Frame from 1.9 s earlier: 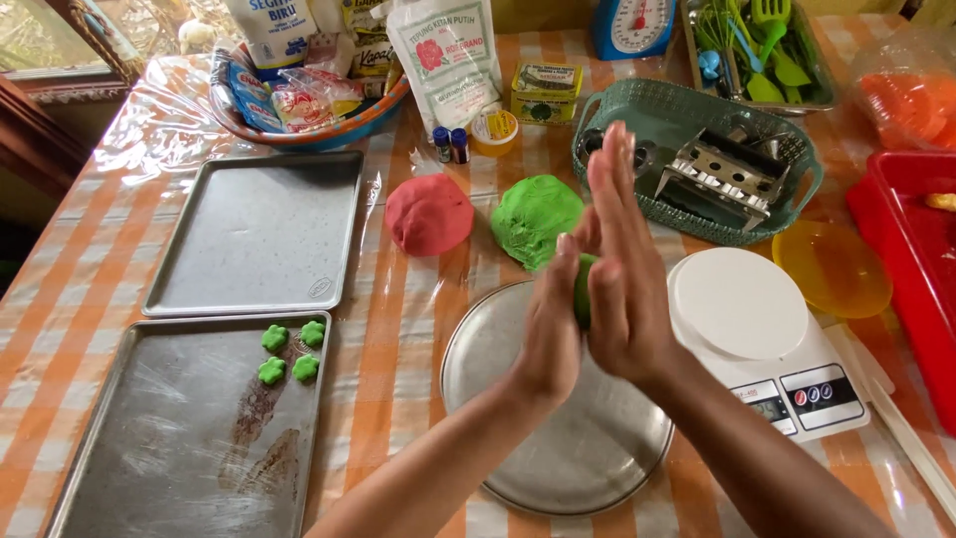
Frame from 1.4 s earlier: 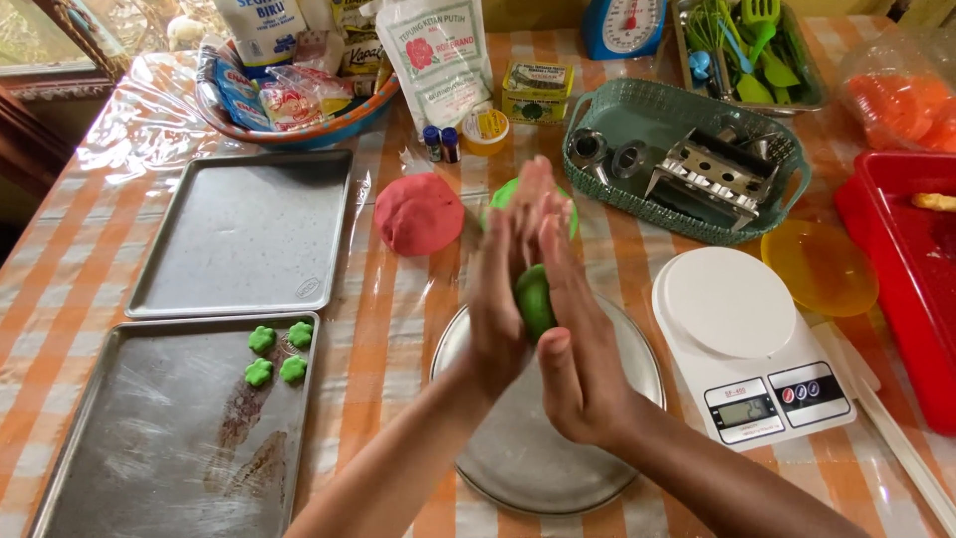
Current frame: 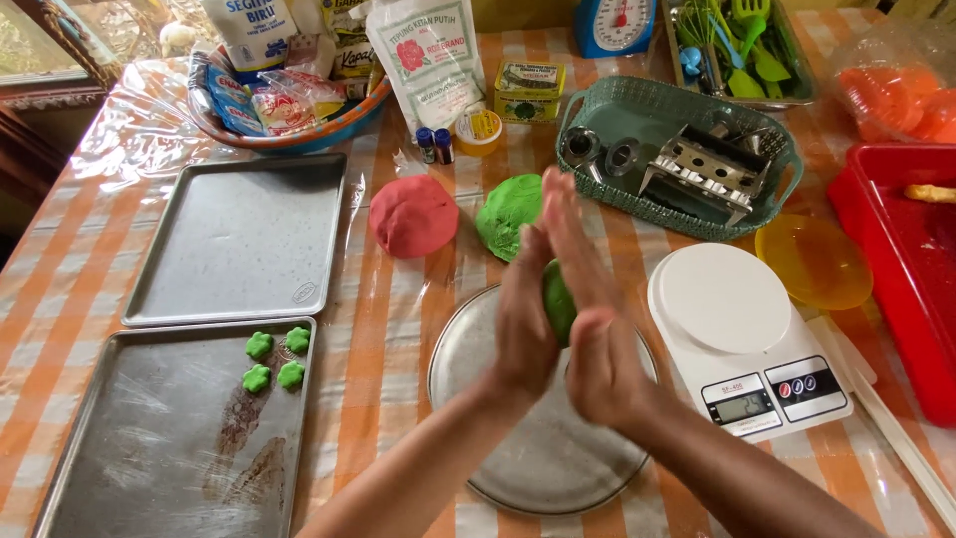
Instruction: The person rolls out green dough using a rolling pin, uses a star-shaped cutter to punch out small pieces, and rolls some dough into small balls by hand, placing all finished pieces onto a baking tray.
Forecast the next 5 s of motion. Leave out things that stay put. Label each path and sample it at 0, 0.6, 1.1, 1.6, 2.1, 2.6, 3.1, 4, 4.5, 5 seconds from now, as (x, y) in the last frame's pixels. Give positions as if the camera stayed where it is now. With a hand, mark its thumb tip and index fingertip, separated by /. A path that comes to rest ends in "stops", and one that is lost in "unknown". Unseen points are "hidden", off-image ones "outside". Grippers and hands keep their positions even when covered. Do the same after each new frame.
small piece of green dough: (557, 300) (565, 285) (541, 312) (536, 281) (571, 277) (546, 285) (521, 298) (521, 284) (557, 277) (515, 276)
left hand: (515, 233)/(528, 194) (537, 249)/(560, 226) (537, 257)/(548, 190) (502, 200)/(538, 176) (541, 238)/(561, 224) (536, 231)/(557, 191) (472, 211)/(521, 182) (468, 198)/(519, 156) (537, 235)/(539, 198) (446, 201)/(474, 147)
right hand: (600, 326)/(546, 195) (595, 259)/(563, 158) (562, 341)/(525, 221) (562, 283)/(539, 196) (601, 233)/(563, 163) (541, 326)/(527, 227) (546, 331)/(513, 223) (531, 310)/(524, 214) (544, 268)/(527, 186) (552, 269)/(520, 196)

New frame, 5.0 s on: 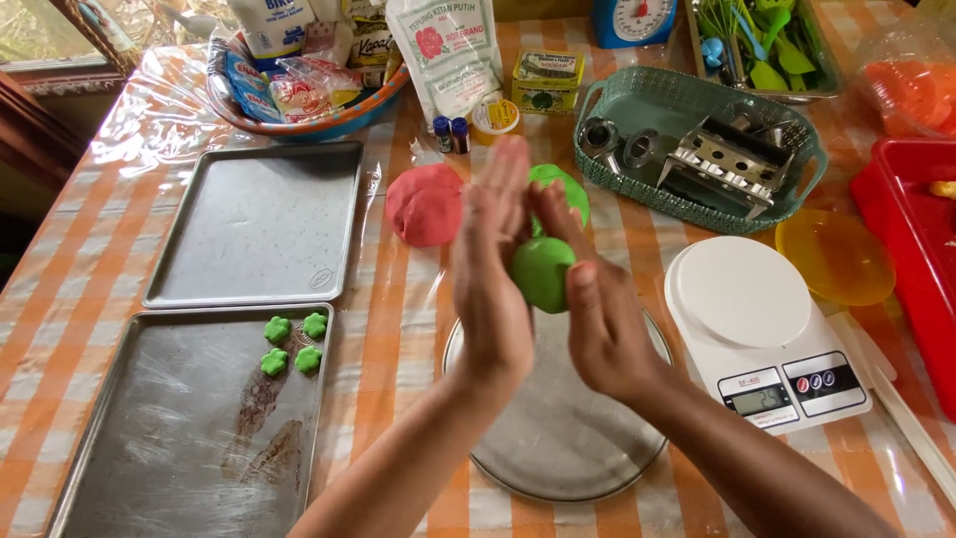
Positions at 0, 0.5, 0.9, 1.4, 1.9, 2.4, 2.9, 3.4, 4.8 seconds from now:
small piece of green dough: (542, 273) (592, 282) (594, 280) (614, 287) (600, 282) (589, 267) (585, 270) (559, 328) (560, 366)
left hand: (476, 197)/(501, 143) (571, 226)/(575, 171) (578, 235)/(589, 172) (596, 253)/(591, 206) (598, 241)/(608, 196) (605, 245)/(616, 190) (578, 238)/(613, 190) (479, 187)/(473, 140) (541, 368)/(522, 349)
right hand: (583, 268)/(548, 193) (620, 280)/(587, 176) (597, 280)/(563, 181) (670, 250)/(622, 144) (649, 264)/(599, 156) (587, 327)/(568, 195) (608, 274)/(582, 179) (523, 323)/(550, 333) (565, 388)/(557, 346)

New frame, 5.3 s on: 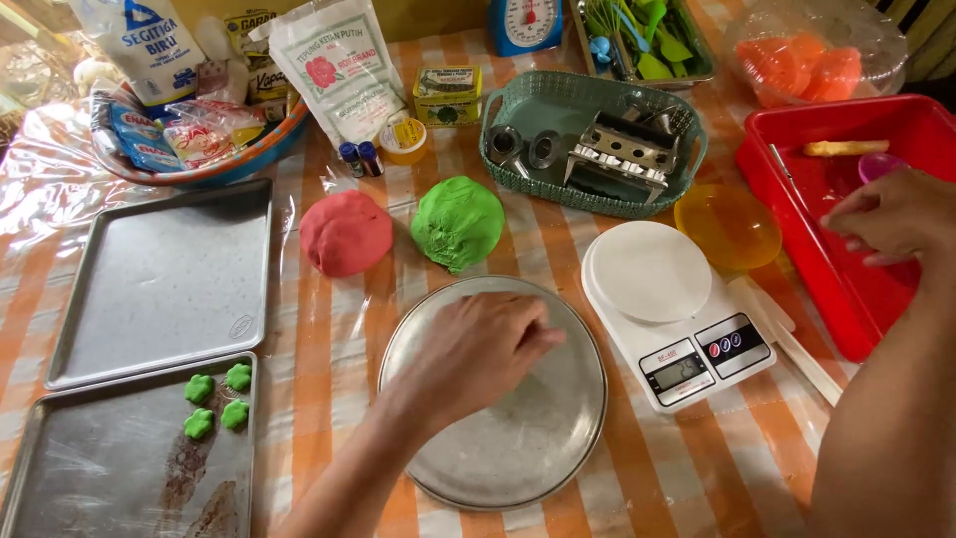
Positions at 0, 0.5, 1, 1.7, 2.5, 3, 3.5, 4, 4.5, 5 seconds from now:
steel rolling pin: hidden hidden (861, 182) (505, 334) (498, 367) (497, 364) (489, 348) (491, 361) (492, 367) (493, 377)
left hand: (561, 337)/(520, 352) (643, 365)/(664, 334) (576, 309)/(607, 282) (406, 353)/(421, 351) (429, 405)/(422, 378) (460, 398)/(425, 370) (444, 367)/(419, 367) (449, 387)/(435, 365) (455, 398)/(439, 354) (450, 411)/(435, 388)
right hand: (824, 219)/(829, 226) (840, 240)/(813, 256) (840, 161)/(843, 202) (516, 355)/(533, 332) (548, 378)/(535, 355) (544, 376)/(526, 347) (532, 347)/(531, 337) (542, 367)/(529, 352) (531, 385)/(513, 331) (537, 386)/(535, 363)

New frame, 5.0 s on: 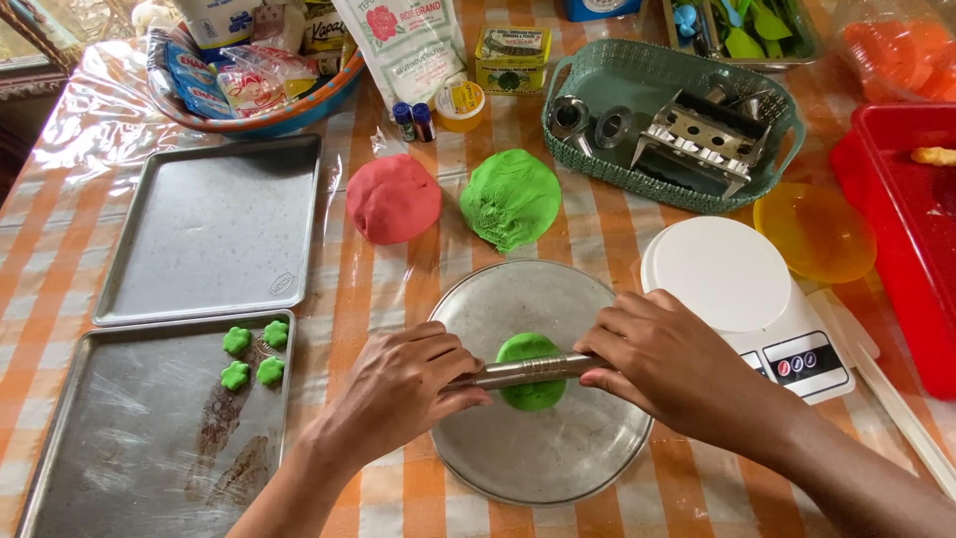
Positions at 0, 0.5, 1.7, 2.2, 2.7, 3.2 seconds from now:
steel rolling pin: (538, 369) (536, 373) (540, 397) (540, 393) (540, 376) (538, 371)
left hand: (490, 400)/(476, 373) (493, 397)/(468, 379) (502, 439)/(466, 397) (502, 420)/(469, 389) (495, 396)/(486, 359) (488, 394)/(463, 378)
right hand: (584, 384)/(583, 359) (586, 378)/(576, 360) (590, 410)/(593, 383) (599, 403)/(609, 386) (592, 389)/(589, 368) (586, 389)/(590, 364)

